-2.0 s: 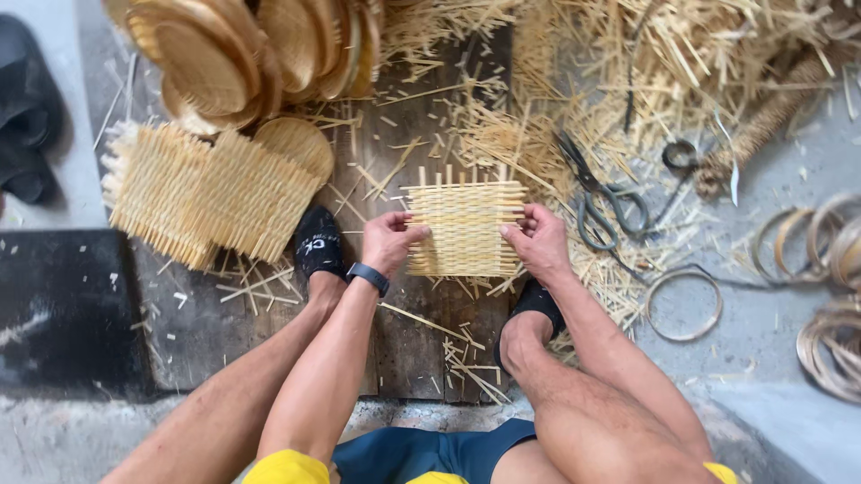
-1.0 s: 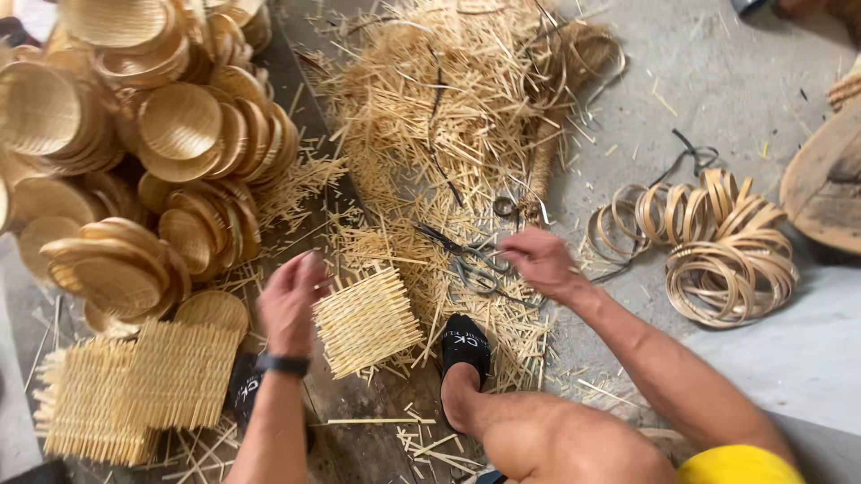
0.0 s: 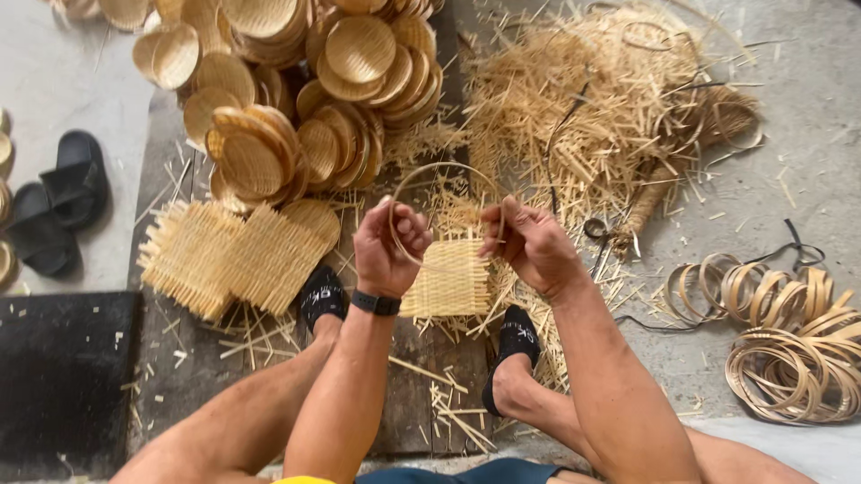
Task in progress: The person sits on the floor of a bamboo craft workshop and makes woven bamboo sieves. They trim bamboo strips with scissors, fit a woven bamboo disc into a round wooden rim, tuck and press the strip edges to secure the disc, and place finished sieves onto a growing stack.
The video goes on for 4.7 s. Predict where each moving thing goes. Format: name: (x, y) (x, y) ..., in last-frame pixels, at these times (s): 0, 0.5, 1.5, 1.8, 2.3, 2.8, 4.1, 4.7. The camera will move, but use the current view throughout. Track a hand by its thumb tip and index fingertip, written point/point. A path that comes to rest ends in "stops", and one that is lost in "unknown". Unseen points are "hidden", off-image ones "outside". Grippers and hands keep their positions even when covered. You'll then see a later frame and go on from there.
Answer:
woven bamboo mat: (447, 278) (447, 278) (447, 278) (447, 278) (447, 278) (444, 277) (456, 307) (446, 304)
thin bamboo ring: (447, 215) (455, 265) (444, 283) (442, 282) (445, 284) (440, 290) (435, 309) (429, 309)
left hand: (384, 196)/(399, 212) (428, 214)/(418, 231) (414, 273)/(409, 267) (414, 273)/(409, 270) (417, 274)/(411, 268) (417, 278)/(413, 272) (443, 266)/(437, 260) (434, 265)/(423, 265)
right hand: (509, 198)/(487, 218) (479, 214)/(496, 242) (469, 271)/(472, 266) (468, 269)/(471, 264) (466, 269)/(471, 261) (464, 275)/(468, 268) (438, 320)/(446, 312) (426, 321)/(432, 321)

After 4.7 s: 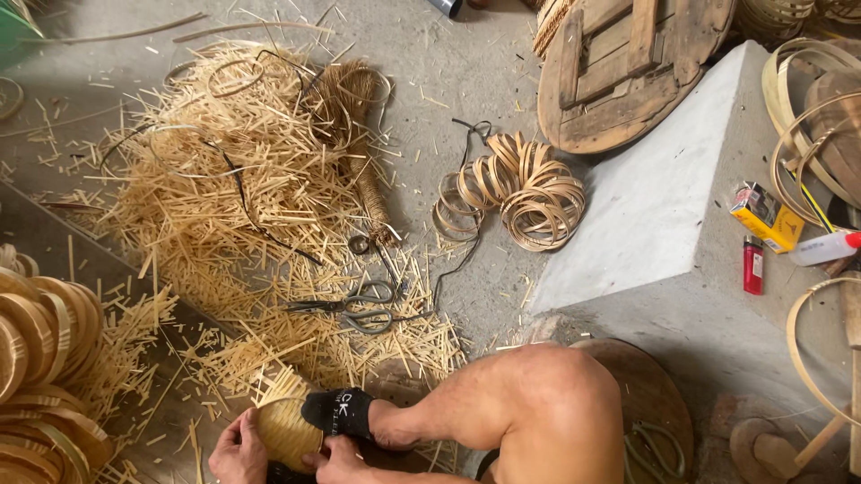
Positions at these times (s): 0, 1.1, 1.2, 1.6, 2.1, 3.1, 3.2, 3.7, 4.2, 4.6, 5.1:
woven bamboo mat: (287, 423) (264, 396) (263, 395) (253, 377) (254, 396) (259, 377) (259, 377) (258, 384) (261, 389) (257, 390) (247, 390)
thin bamboo ring: (289, 433) (274, 397) (273, 398) (256, 380) (257, 399) (262, 379) (262, 379) (262, 383) (266, 388) (262, 390) (256, 390)
large metal scissors: (350, 307) (350, 307) (350, 307) (350, 307) (330, 292) (317, 327) (316, 327) (314, 327) (312, 328) (313, 324) (302, 331)
round wooden mold with block base: hidden hidden hidden (246, 380) (258, 398) (263, 380) (263, 379) (265, 384) (267, 387) stops
left hand: (250, 400)/(245, 408) (229, 362)/(239, 373) (237, 363)/(238, 370) (272, 388)/(267, 389) (290, 388)/(237, 386) (290, 379)/(247, 373) (289, 380)/(248, 374) (293, 387)/(251, 375) (283, 397)/(245, 381) (297, 387)/(254, 376) (290, 389)/(237, 377)
right hand: (291, 452)/(301, 440) (258, 370)/(274, 370) (257, 362)/(272, 360) (327, 247)/(338, 239) (348, 307)/(344, 276) (330, 332)/(336, 305) (331, 324)/(339, 304) (328, 317)/(333, 306) (325, 326)/(326, 308) (330, 323)/(338, 305) (322, 328)/(326, 308)

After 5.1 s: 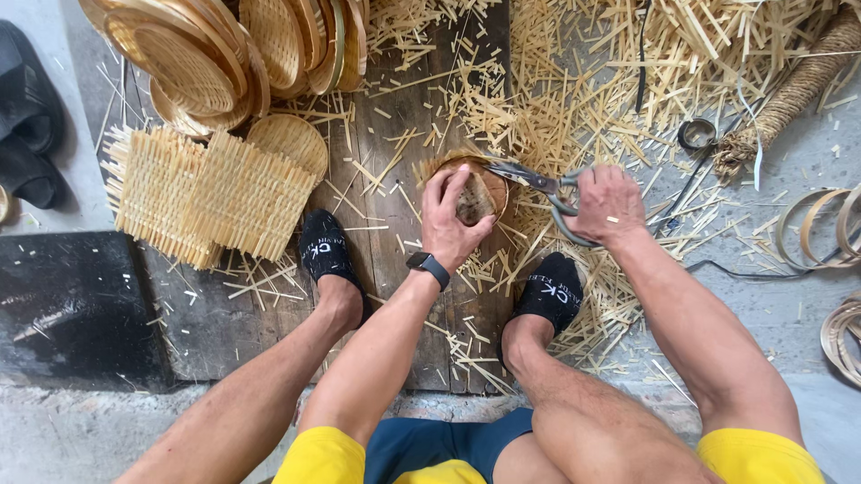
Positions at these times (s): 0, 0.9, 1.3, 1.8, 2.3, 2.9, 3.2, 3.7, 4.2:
woven bamboo mat: (467, 188) (477, 195) (475, 199) (478, 213) (483, 235) (481, 229) (484, 225) (491, 193) outside
thin bamboo ring: (470, 192) (477, 195) (475, 199) (478, 213) (483, 235) (481, 229) (484, 225) (491, 193) outside
large metal scissors: (550, 187) (540, 182) (542, 185) (605, 170) (612, 170) stops
round wooden mold with block base: (472, 196) (481, 199) (480, 203) (478, 213) (484, 238) (481, 229) (484, 225) (501, 206) (539, 204)
left hand: (488, 221)/(470, 166) (472, 225)/(493, 176) (460, 228)/(499, 197) (484, 224)/(461, 175) (475, 205)/(469, 193) (453, 240)/(457, 239) (456, 232)/(460, 227) (485, 178)/(484, 170) outside
right hand: (561, 199)/(586, 186) (558, 195)/(584, 182) (564, 201)/(592, 181) (598, 204)/(634, 182) (506, 213)/(508, 212) (508, 239)/(510, 243) (517, 234)/(515, 238) (490, 216)/(489, 213) (561, 208)/(539, 211)

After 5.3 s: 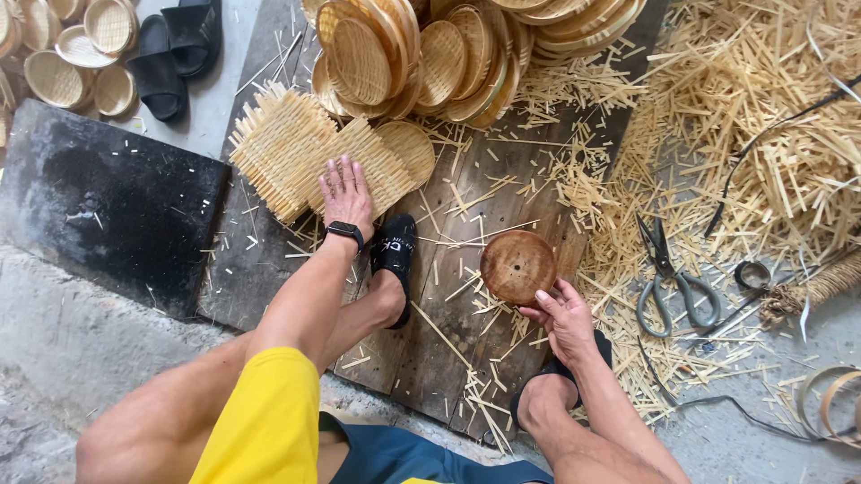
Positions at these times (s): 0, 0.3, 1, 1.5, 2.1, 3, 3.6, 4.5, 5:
woven bamboo mat: (363, 168) (358, 171) (525, 277) (517, 293) stops
thin bamboo ring: hidden hidden hidden hidden hidden hidden (755, 430) (573, 372) (530, 273)
left hand: (364, 202)/(356, 156) (364, 199)/(359, 172) (493, 307)/(498, 269) (466, 277)/(459, 264) (377, 229)/(354, 211) (383, 229)/(366, 202) (468, 265)/(471, 241) (564, 222)/(544, 298) (495, 198)/(525, 240)
right hand: (543, 289)/(543, 271) (550, 287)/(545, 274) (545, 290)/(553, 285) (543, 301)/(559, 294) outside (649, 477)/outside (736, 469)/(747, 456) (567, 305)/(567, 292) (535, 293)/(549, 294)

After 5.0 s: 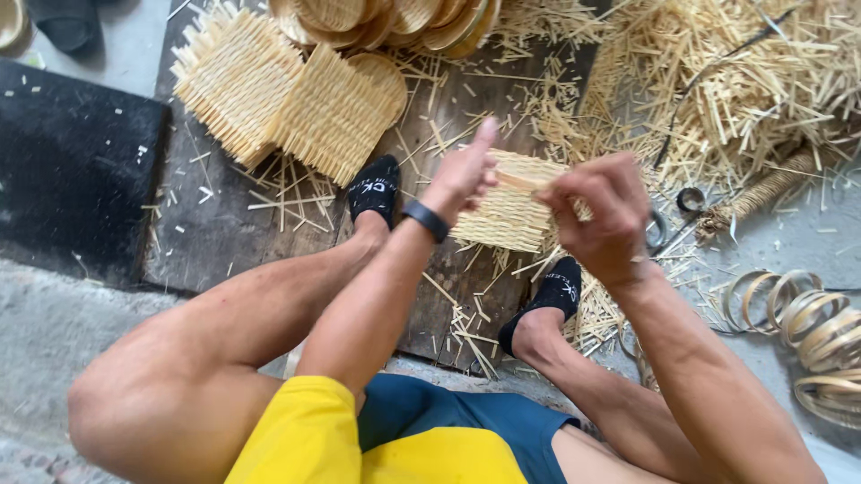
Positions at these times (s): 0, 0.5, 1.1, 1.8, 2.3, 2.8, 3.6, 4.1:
woven bamboo mat: (509, 202) (509, 202) (509, 202) (509, 202) (506, 203) (515, 207) (513, 210) (527, 200)
thin bamboo ring: (522, 184) (530, 189) (504, 206) (497, 209) (498, 214) (503, 221) (500, 219) (509, 199)
left hand: (485, 116)/(508, 161) (497, 135)/(495, 156) (473, 181)/(471, 173) (465, 190)/(461, 184) (472, 188)/(466, 184) (521, 182)/(521, 176) (520, 173)/(511, 186) (496, 227)/(503, 224)
right hand: (532, 195)/(546, 194) (594, 143)/(589, 176) (539, 202)/(543, 196) (533, 205)/(536, 201) (528, 209)/(534, 203) (480, 242)/(477, 260) (535, 198)/(539, 205) (637, 248)/(652, 238)

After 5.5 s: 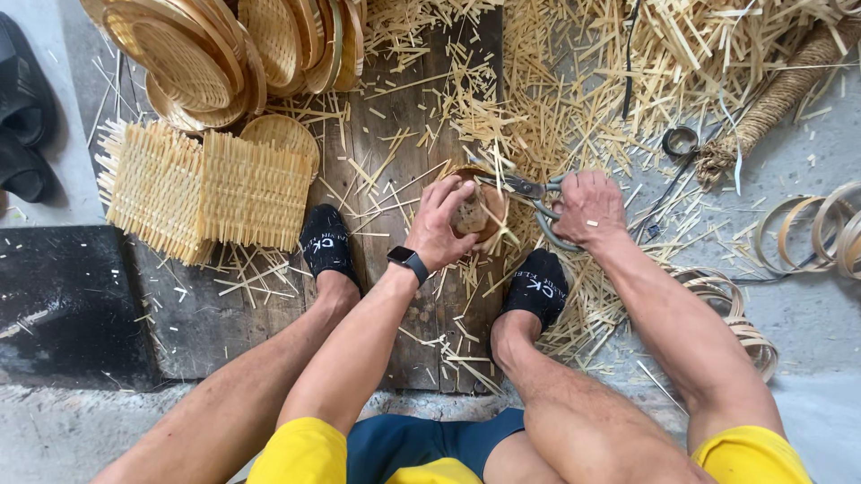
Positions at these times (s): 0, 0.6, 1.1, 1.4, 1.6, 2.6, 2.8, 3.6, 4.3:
large metal scissors: (534, 192) (542, 194) (528, 186) (529, 189) (527, 187) (521, 187) (532, 188) (571, 186) (596, 194)
round wooden mold with block base: (472, 211) (465, 201) (466, 202) (456, 194) (457, 192) (465, 207) (463, 208) (469, 210) (471, 252)
woven bamboo mat: (472, 207) (464, 201) (462, 199) (453, 190) (454, 189) (462, 205) (459, 205) (467, 210) (472, 249)
thin bamboo ring: (471, 210) (464, 203) (462, 202) (453, 194) (455, 193) (462, 205) (460, 205) (467, 210) (472, 249)
left hand: (474, 238)/(468, 184) (461, 225)/(457, 180) (476, 229)/(483, 185) (473, 228)/(467, 175) (469, 229)/(474, 177) (455, 230)/(486, 195) (447, 229)/(483, 201) (480, 213)/(454, 180) (464, 203)/(462, 199)
right hand: (564, 201)/(575, 191) (552, 204)/(573, 188) (553, 194)/(572, 182) (546, 204)/(571, 184) (551, 197)/(564, 184) (545, 203)/(567, 179) (551, 194)/(568, 190) (573, 206)/(602, 203) (495, 226)/(498, 223)

